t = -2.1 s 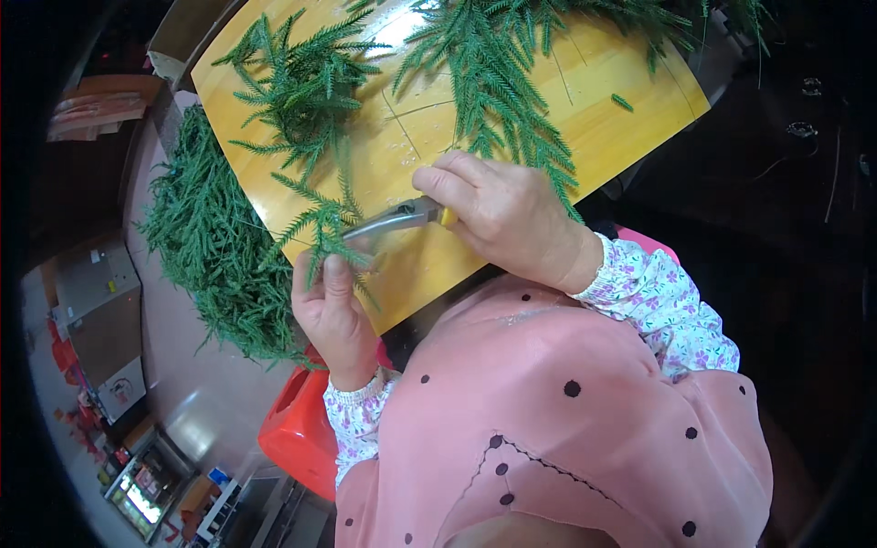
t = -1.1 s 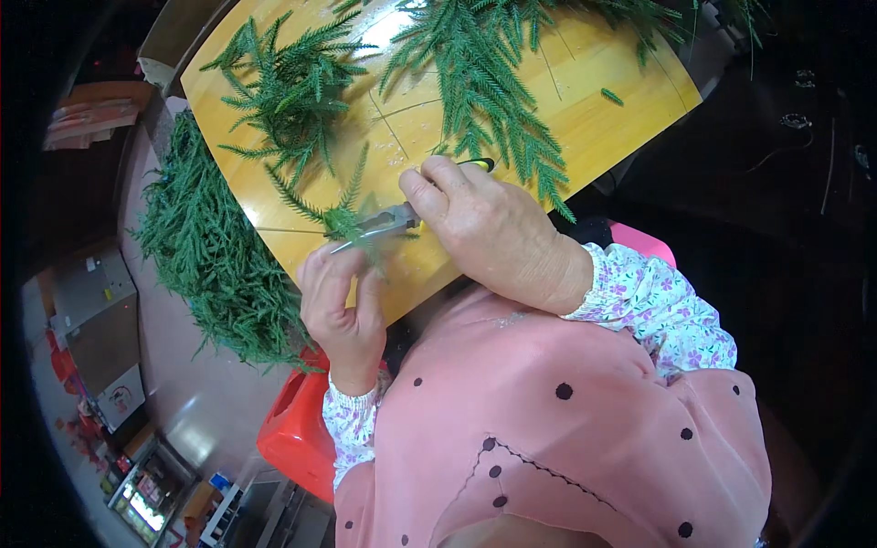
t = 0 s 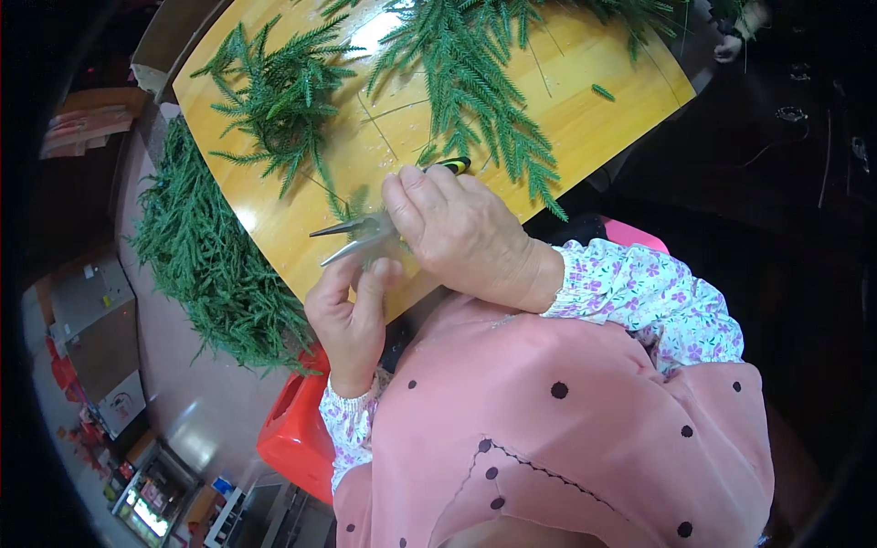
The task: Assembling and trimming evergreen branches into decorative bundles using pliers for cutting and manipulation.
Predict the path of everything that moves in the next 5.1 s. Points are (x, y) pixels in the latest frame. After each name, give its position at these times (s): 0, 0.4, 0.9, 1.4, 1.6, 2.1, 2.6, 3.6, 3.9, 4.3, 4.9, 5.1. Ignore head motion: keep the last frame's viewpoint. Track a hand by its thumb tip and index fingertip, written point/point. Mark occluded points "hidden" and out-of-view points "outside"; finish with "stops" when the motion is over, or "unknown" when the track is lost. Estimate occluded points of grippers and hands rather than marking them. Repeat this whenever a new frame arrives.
yellow and black needle-nose pliers: (381, 227) (374, 227) (406, 167) (536, 66) (525, 72) (519, 81) (501, 76) (512, 76) (509, 81) (492, 94) (571, 84) (577, 95)
small evergreen sprig ring: (359, 226) (348, 225) (342, 200) (112, 137) (132, 83) hidden hidden hidden hidden hidden hidden hidden
bunch of evergreen rings: (282, 96) (282, 96) (282, 96) (282, 96) (268, 80) (157, 53) (166, 44) hidden hidden hidden hidden hidden
left hand: (379, 261)/(379, 242) (370, 260)/(372, 244) (344, 251)/(343, 221) (121, 155)/(87, 153) (177, 113)/(139, 82) unknown
right hand: (419, 225)/(399, 179) (408, 219)/(400, 197) (384, 193)/(389, 163) (479, 5)/outside (462, 2)/outside outside outside outside (435, 15)/outside (471, 169)/(463, 153) (502, 303)/(555, 287) (529, 283)/(588, 273)

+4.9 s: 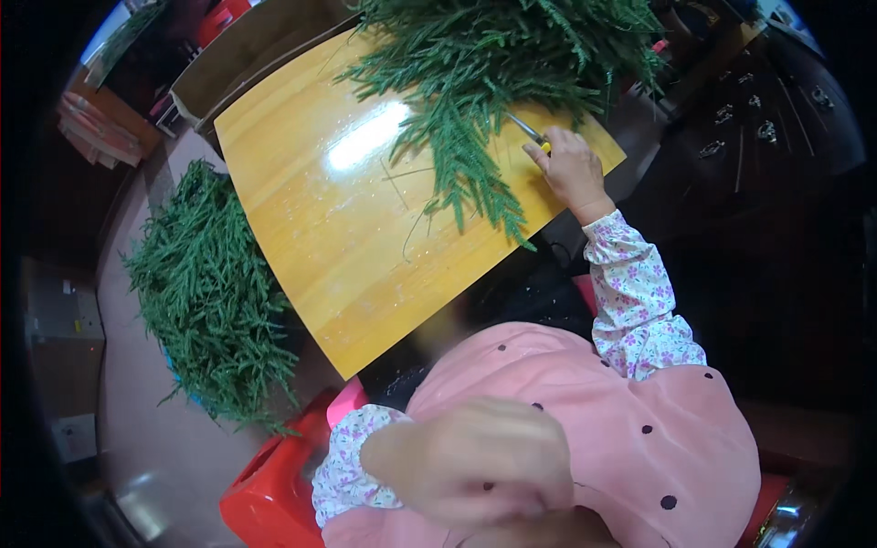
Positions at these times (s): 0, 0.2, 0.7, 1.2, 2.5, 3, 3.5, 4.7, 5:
yellow and black needle-nose pliers: (540, 140) (544, 148) (534, 161) stops
wired evergreen sprig: hidden hidden hidden (436, 55) (302, 282) (322, 264) (346, 267) (382, 248) (378, 253)
left hand: (531, 515)/(536, 507) (533, 359)/(536, 349) (509, 290)/(510, 281) unknown
right hand: (530, 150)/(548, 142) (538, 147)/(559, 138) (486, 55)/(489, 52) (453, 1)/outside (361, 285)/(359, 286) (343, 284)/(345, 290) (357, 236)/(354, 238) (394, 249)/(388, 243) (391, 258)/(386, 251)

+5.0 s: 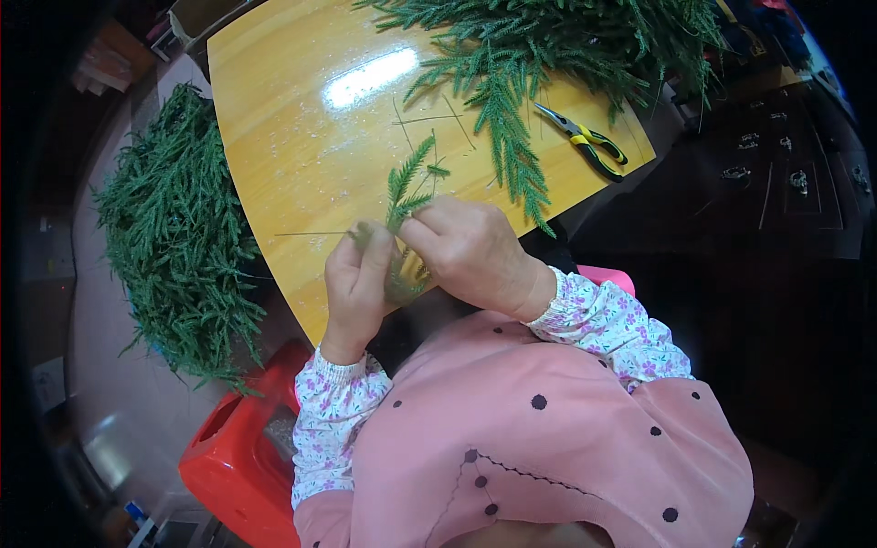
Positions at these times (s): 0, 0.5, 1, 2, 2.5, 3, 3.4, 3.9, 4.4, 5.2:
wired evergreen sprig: (399, 233) (380, 273) (403, 298) (406, 294) (412, 273) (388, 263) (397, 250) (425, 291) (407, 271) (356, 121)
left hand: (381, 228)/(394, 246) (346, 233)/(368, 260) (362, 266)/(370, 300) (337, 230)/(351, 260) (353, 245)/(359, 267) (370, 233)/(367, 247) (369, 225)/(360, 222) (397, 252)/(403, 242) (388, 207)/(402, 212) (321, 160)/(321, 141)
right hand: (419, 245)/(413, 234) (374, 252)/(364, 237) (398, 284)/(406, 258) (383, 261)/(359, 241) (356, 242)/(370, 253) (397, 239)/(389, 224) (413, 227)/(397, 213) (430, 232)/(401, 215) (432, 215)/(419, 190) (436, 46)/(434, 76)

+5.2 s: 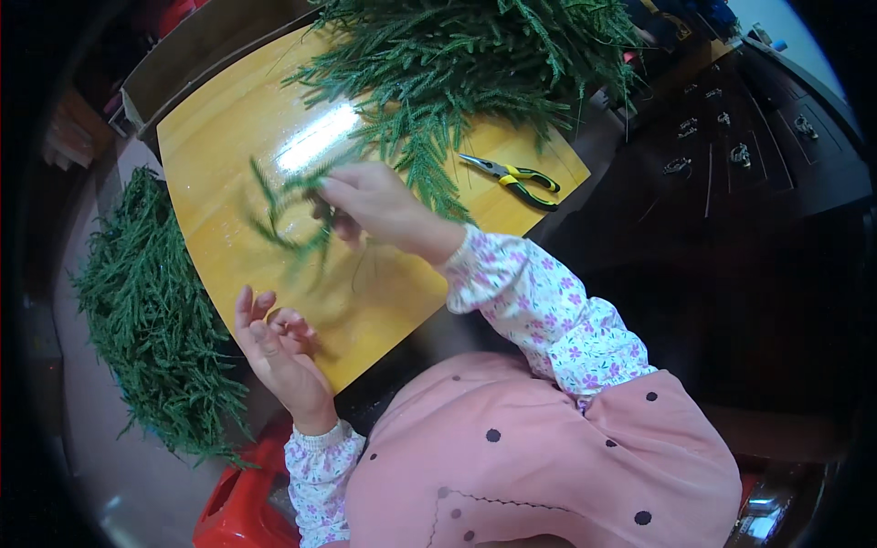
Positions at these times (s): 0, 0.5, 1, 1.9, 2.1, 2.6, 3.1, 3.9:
wired evergreen sprig: (292, 216) (315, 208) stops
wired evergreen sprig: hidden (398, 172) (338, 187) (245, 293) (246, 363) (259, 387) (267, 385) (301, 358)
left hand: (250, 317)/(250, 289) (275, 339)/(275, 327) (291, 341)/(294, 335) (275, 359)/(286, 346) (237, 379)/(252, 356) (243, 375)/(247, 359) (254, 365)/(255, 351) (279, 346)/(276, 341)
right hand: (316, 192)/(321, 217) (380, 128)/(398, 132) (372, 84)/(373, 86) (359, 229)/(367, 225) (301, 365)/(305, 360) (314, 438)/(318, 420) (300, 421)/(294, 409) (313, 321)/(308, 313)

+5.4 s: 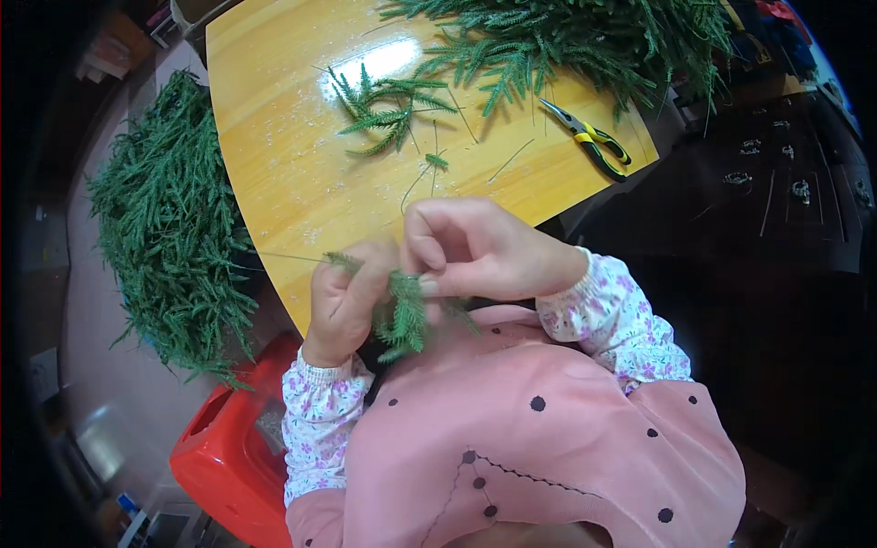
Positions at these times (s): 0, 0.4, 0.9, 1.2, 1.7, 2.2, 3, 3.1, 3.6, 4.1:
wired evergreen sprig: (401, 304) (397, 292) (388, 285) (416, 267) (413, 255) (408, 247) (439, 236) (436, 244) (418, 251) (422, 258)
left hand: (378, 253)/(388, 283) (376, 238)/(383, 261) (351, 222)/(376, 234) (387, 234)/(390, 261) (405, 234)/(397, 258) (396, 232)/(381, 228) (426, 232)/(420, 218) (428, 233)/(433, 225) (398, 221)/(418, 221) (402, 232)/(413, 242)
right hand: (420, 281)/(418, 253) (421, 261)/(415, 244) (404, 264)/(393, 240) (397, 242)/(407, 251) (434, 256)/(438, 240) (447, 246)/(441, 230) (469, 206)/(455, 195) (455, 211)/(444, 199) (447, 222)/(437, 212) (452, 237)/(438, 223)

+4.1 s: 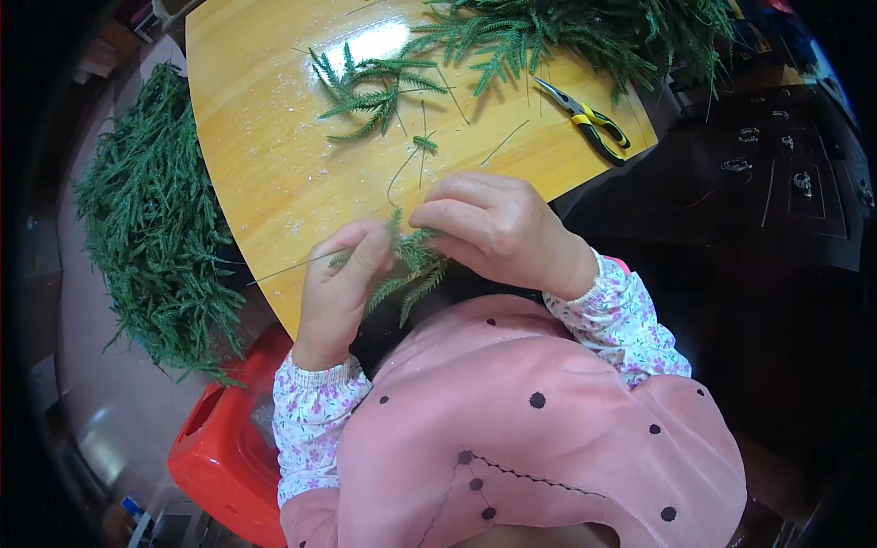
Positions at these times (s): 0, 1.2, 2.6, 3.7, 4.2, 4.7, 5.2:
yellow and black needle-nose pliers: (582, 115) (582, 115) (582, 115) (582, 115) (582, 115) (582, 115) (623, 96)
wired evergreen sprig: (364, 95) (364, 95) (364, 95) (430, 66) (421, 142) (450, 64) (365, 79)
wired evergreen sprig: (407, 262) (409, 267) (441, 269) (313, 120) (367, 98) (430, 83) (294, 135)
left hand: (381, 231)/(396, 241) (374, 219)/(398, 248) (358, 231)/(350, 182) (282, 145)/(286, 129) (313, 120)/(327, 111) (445, 125)/(412, 114) (302, 196)/(287, 180)
right hand: (443, 235)/(425, 219) (439, 234)/(417, 204) (405, 222)/(391, 259) (524, 58)/(526, 42) (547, 151)/(555, 131) (574, 87)/(578, 60) (634, 126)/(650, 114)

